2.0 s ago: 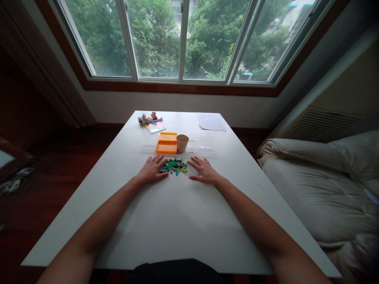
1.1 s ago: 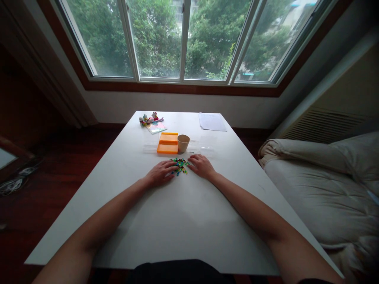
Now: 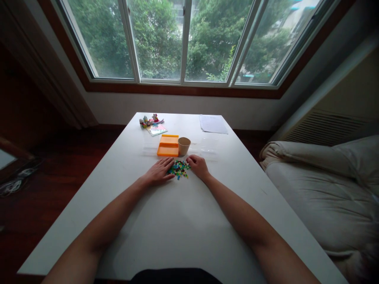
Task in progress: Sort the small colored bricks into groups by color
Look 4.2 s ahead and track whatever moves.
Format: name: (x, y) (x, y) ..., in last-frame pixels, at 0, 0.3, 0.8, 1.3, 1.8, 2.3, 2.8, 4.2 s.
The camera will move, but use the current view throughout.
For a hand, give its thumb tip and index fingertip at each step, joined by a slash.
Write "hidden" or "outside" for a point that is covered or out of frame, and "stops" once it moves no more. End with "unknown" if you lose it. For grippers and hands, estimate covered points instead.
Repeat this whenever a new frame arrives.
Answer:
small green brick: hidden hidden hidden hidden (190, 157) (212, 149) (209, 151) (202, 151)
left hand: (174, 176)/(176, 161) (173, 174)/(174, 160) (174, 172)/(178, 169) (172, 169)/(176, 165) (164, 164)/(167, 163) (163, 167)/(165, 167) (167, 170)/(167, 169) (170, 168)/(169, 168)
right hand: (188, 159)/(187, 162) (187, 162)/(185, 163) (185, 168)/(183, 167) (188, 163)/(186, 162) (193, 158)/(189, 159) (215, 149)/(213, 147) (213, 151)/(209, 148) (188, 163)/(185, 163)

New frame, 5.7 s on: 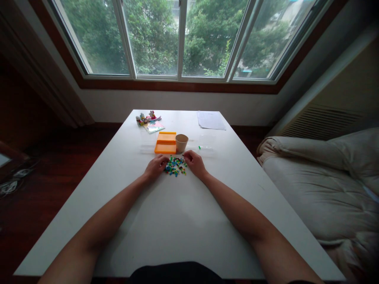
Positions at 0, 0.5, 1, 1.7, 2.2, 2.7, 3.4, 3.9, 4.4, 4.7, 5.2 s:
small dark red brick: (184, 157) (192, 152) (193, 148) stops
small green brick: hidden hidden hidden hidden hidden (186, 161) (197, 150) (203, 147) hidden hidden hidden
small blue brick: hidden hidden hidden hidden hidden hidden hidden (161, 161) (155, 153) (152, 152) hidden
left hand: (166, 163)/(170, 161) (167, 164)/(169, 164) (162, 162)/(165, 161) (162, 163)/(164, 162) (163, 163)/(167, 162) (164, 163)/(166, 163) (164, 168)/(165, 168) (162, 162)/(163, 162) (157, 155)/(156, 153) (152, 153)/(153, 151) (148, 151)/(147, 144)
right hand: (186, 158)/(184, 157) (194, 150)/(192, 148) (196, 149)/(195, 145) (195, 149)/(194, 144) (190, 163)/(190, 163) (189, 165)/(187, 164) (198, 150)/(198, 150) (206, 147)/(205, 144) (198, 150)/(196, 150) stops

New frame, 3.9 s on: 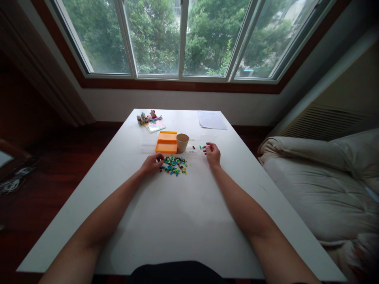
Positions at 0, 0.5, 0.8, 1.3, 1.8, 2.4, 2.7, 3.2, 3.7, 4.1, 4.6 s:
small blue brick: (162, 160) (157, 153) (153, 151) hidden hidden hidden hidden hidden (150, 148) stops
left hand: (163, 162)/(164, 161) (158, 154)/(157, 152) (153, 152)/(154, 151) (149, 150)/(148, 143) (150, 151)/(150, 146) (151, 152)/(153, 149) (151, 153)/(153, 150) (156, 155)/(158, 155) (163, 167)/(164, 167) (163, 168)/(163, 168) (163, 164)/(163, 165)
right hand: (207, 146)/(206, 144) (199, 150)/(197, 150) (198, 151)/(195, 151) (197, 152)/(195, 151) (197, 152)/(194, 151) (197, 152)/(194, 152) stops

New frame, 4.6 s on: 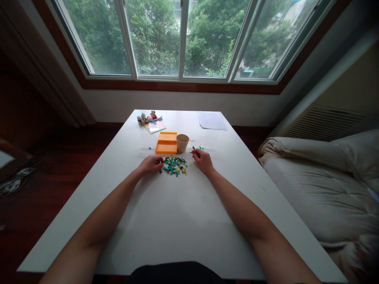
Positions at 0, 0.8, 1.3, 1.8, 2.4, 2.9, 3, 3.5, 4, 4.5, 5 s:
small light blue brick: hidden (160, 159) (156, 152) (147, 148) hidden hidden hidden hidden hidden (146, 147) (146, 147)
left hand: (163, 165)/(163, 165) (161, 160)/(163, 159) (156, 154)/(157, 152) (147, 150)/(148, 145) (148, 151)/(149, 147) (146, 151)/(148, 148) (146, 151)/(148, 148) (147, 152)/(149, 150) (149, 152)/(151, 151) (152, 155)/(156, 153) (157, 158)/(160, 157)
right hand: (194, 154)/(192, 153) (188, 163)/(185, 162) (188, 162)/(185, 162) (190, 162)/(185, 163) (171, 173)/(168, 172) (152, 173)/(151, 171) (152, 171)/(152, 171) (155, 172)/(156, 173) (162, 164)/(161, 165) (193, 146)/(192, 144) (187, 158)/(185, 158)

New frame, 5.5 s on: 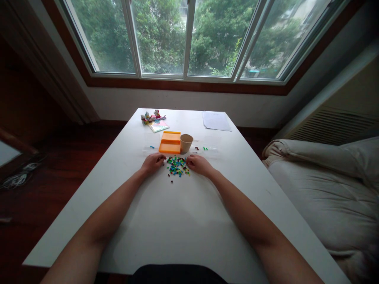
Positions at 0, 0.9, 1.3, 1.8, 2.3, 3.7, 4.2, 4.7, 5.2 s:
small green brick: (187, 161) (202, 149) (212, 147) stops
small brown brick: (172, 181) (172, 181) (172, 181) (172, 181) (171, 181) (181, 157) hidden hidden hidden
left hand: (164, 160)/(166, 160) (165, 165)/(165, 165) (167, 168)/(166, 167) (167, 164)/(167, 165) (164, 161)/(165, 162) stops
right hand: (189, 165)/(187, 165) (203, 149)/(202, 149) (215, 146)/(215, 142) (201, 150)/(198, 149) (172, 182)/(171, 179) (183, 160)/(182, 160) (171, 173)/(171, 173) (179, 156)/(179, 155) (192, 137)/(191, 134)

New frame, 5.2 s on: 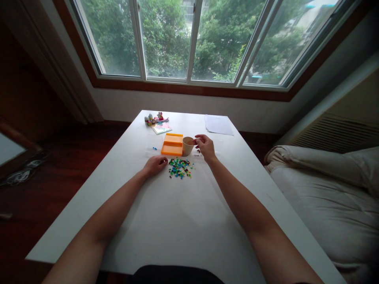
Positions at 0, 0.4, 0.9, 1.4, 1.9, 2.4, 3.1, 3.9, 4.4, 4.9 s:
left hand: (167, 162)/(167, 163) (167, 162)/(167, 163) (168, 162)/(168, 163) (168, 162)/(168, 163) (168, 162)/(168, 163) (168, 162)/(168, 163) (167, 162)/(168, 163) (171, 163)/(172, 164) (172, 165)/(174, 164) (172, 165)/(175, 163)
right hand: (196, 139)/(195, 137) (191, 164)/(190, 164) (193, 173)/(190, 174) (194, 173)/(192, 175) (194, 174)/(192, 175) (194, 173)/(193, 175) (194, 139)/(194, 136) (197, 160)/(193, 159) (198, 163)/(194, 163) (195, 170)/(193, 168)

